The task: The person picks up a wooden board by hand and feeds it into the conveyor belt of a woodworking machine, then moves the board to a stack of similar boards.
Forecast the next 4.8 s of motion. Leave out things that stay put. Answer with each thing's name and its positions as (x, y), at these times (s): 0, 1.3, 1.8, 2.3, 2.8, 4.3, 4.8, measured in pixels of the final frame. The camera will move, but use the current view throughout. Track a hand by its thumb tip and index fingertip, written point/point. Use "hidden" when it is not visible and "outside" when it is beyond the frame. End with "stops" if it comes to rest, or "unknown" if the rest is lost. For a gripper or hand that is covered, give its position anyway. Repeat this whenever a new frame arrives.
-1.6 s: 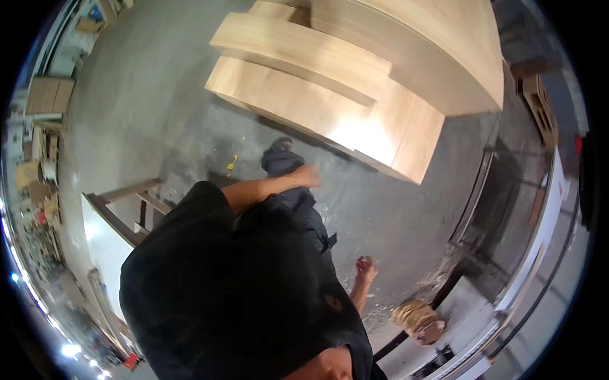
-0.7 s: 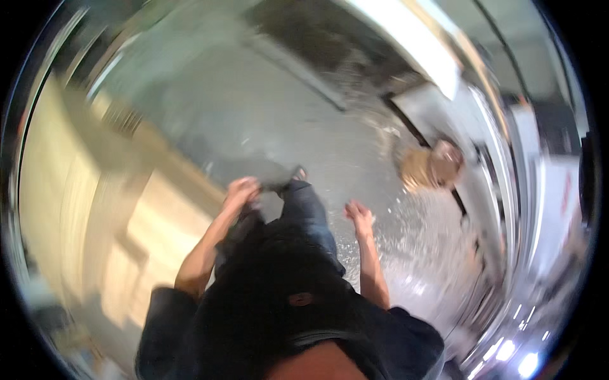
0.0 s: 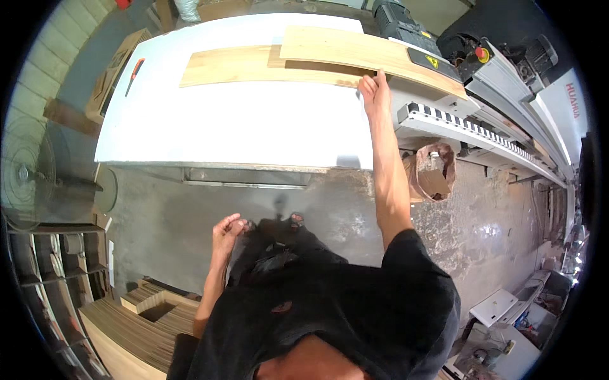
light wooden board: (366, 55) (271, 58) (276, 57) (274, 72) (299, 54) stops
left hand: (241, 222)/(240, 216) (202, 76)/(194, 64) (199, 98)/(190, 76) (195, 112)/(183, 91) (189, 111)/(177, 92) stops
right hand: (377, 74)/(369, 76) (368, 95)/(384, 94) (368, 80)/(382, 80) (289, 106)/(299, 86) (422, 93)/(411, 79) (477, 44)/(481, 15) (385, 33)/outside

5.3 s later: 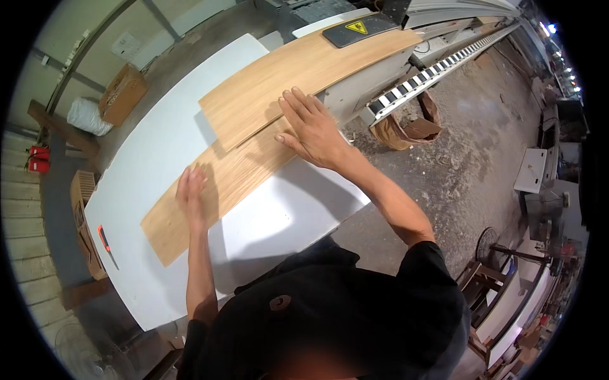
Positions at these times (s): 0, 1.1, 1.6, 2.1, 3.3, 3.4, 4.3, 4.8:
light wooden board: (304, 74) (220, 179) (226, 178) (230, 170) (224, 173) (224, 173) (243, 170) (243, 170)
light wooden board: hidden hidden hidden (429, 35) (429, 35) (429, 35) (370, 50) (335, 58)
left hand: (191, 177)/(188, 171) (148, 255)/(154, 257) (183, 264)/(158, 253) (174, 251)/(158, 240) (175, 258)/(155, 247) (174, 259)/(156, 246) (178, 224)/(168, 215) (240, 110)/(244, 113)
right hand: (280, 135)/(281, 101) (316, 112)/(324, 110) (320, 111)/(328, 104) (322, 121)/(327, 99) (332, 125)/(325, 107) (333, 125)/(328, 109) (369, 61)/(380, 47) (372, 62)/(381, 48)

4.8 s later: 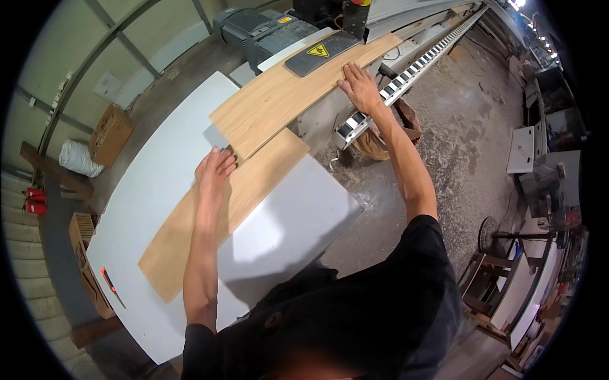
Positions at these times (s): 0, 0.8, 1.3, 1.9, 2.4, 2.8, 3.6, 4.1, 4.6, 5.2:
light wooden board: (300, 87) (248, 135) (207, 213) (199, 225) (200, 223) (203, 219) (204, 220) (206, 218) (213, 203) (203, 215)
light wooden board: hidden hidden hidden hidden hidden hidden (328, 85) (328, 85) (328, 85) (320, 70)
left hand: (217, 150)/(222, 151) (171, 218)/(172, 216) (147, 284)/(146, 288) (183, 291)/(157, 285) (182, 292)/(163, 288) (178, 292)/(166, 287) (169, 285)/(172, 290) (166, 288)/(169, 293) (151, 291)/(151, 290) (182, 240)/(176, 232)
right hand: (341, 83)/(349, 66) (349, 63)/(353, 68) (303, 135)/(306, 127) (311, 161)/(307, 129) (309, 152)/(302, 128) (306, 153)/(303, 128) (300, 127)/(310, 134) (297, 133)/(306, 134) (312, 103)/(322, 85) (377, 71)/(371, 62)

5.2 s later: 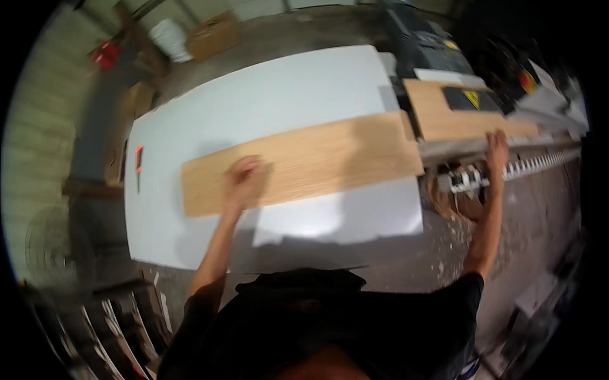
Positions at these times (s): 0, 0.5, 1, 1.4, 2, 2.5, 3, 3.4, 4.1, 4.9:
light wooden board: (468, 120) (513, 122) (494, 130) (357, 158) (234, 210) (227, 246) (158, 259) (175, 269) (261, 287) outside
left hand: (258, 170)/(256, 159) (365, 128)/(359, 125) (298, 144)/(295, 140) (203, 197)/(201, 194) (200, 187)/(197, 182) (204, 208)/(203, 195) (178, 215)/(177, 192) (180, 224)/(167, 193) (176, 224)/(174, 200) (371, 307)/(385, 268)
right hand: (493, 145)/(493, 134) (483, 129)/(492, 123) (497, 124)/(500, 129) (443, 148)/(453, 154) (413, 149)/(418, 154) (417, 272)/(414, 275) (447, 255)/(448, 231) (440, 264)/(435, 221) (420, 264)/(412, 246) outside/(371, 369)

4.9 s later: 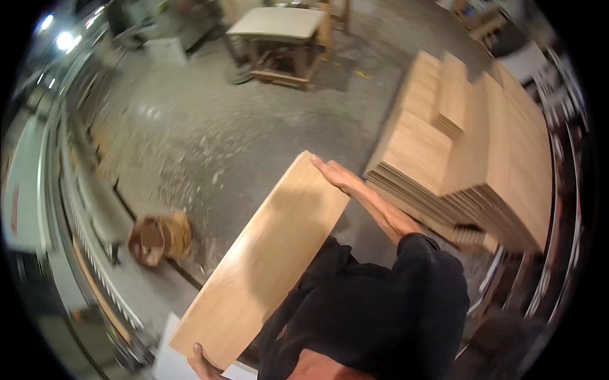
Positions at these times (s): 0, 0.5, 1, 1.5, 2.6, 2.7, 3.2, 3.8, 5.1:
light wooden board: (265, 258) (309, 135) (359, 62) (403, 53) (454, 84) (453, 86) (452, 88) (452, 89) (454, 99)
left hand: (199, 345)/(190, 334) (188, 163)/(183, 163) (285, 35)/(281, 40) (364, 13)/(359, 17) (454, 63)/(449, 66) (454, 65)/(448, 68) (454, 65)/(448, 67) (452, 67)/(445, 68) (436, 59)/(437, 58)
right hand: (314, 156)/(319, 176) (398, 115)/(391, 134) (440, 119)/(425, 137) (445, 132)/(427, 137) (455, 139)/(435, 141) (453, 139)/(437, 146) (452, 132)/(440, 156) (452, 139)/(439, 149) (443, 116)/(436, 124)

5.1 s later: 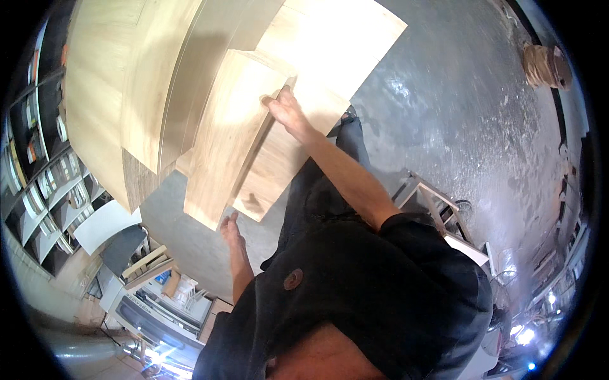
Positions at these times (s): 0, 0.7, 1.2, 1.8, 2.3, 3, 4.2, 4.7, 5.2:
light wooden board: (228, 133) (222, 151) (220, 162) (220, 157) (221, 142) (221, 142) hidden hidden hidden
left hand: (235, 213)/(228, 216) (216, 226)/(220, 232) (215, 203)/(222, 203) (210, 206)/(215, 204) (331, 199)/(333, 200) (383, 88)/(382, 91) unknown
right hand: (264, 97)/(276, 91) (274, 61)/(288, 55) (275, 53)/(290, 59) (276, 51)/(290, 56) (413, 182)/(406, 184) unknown

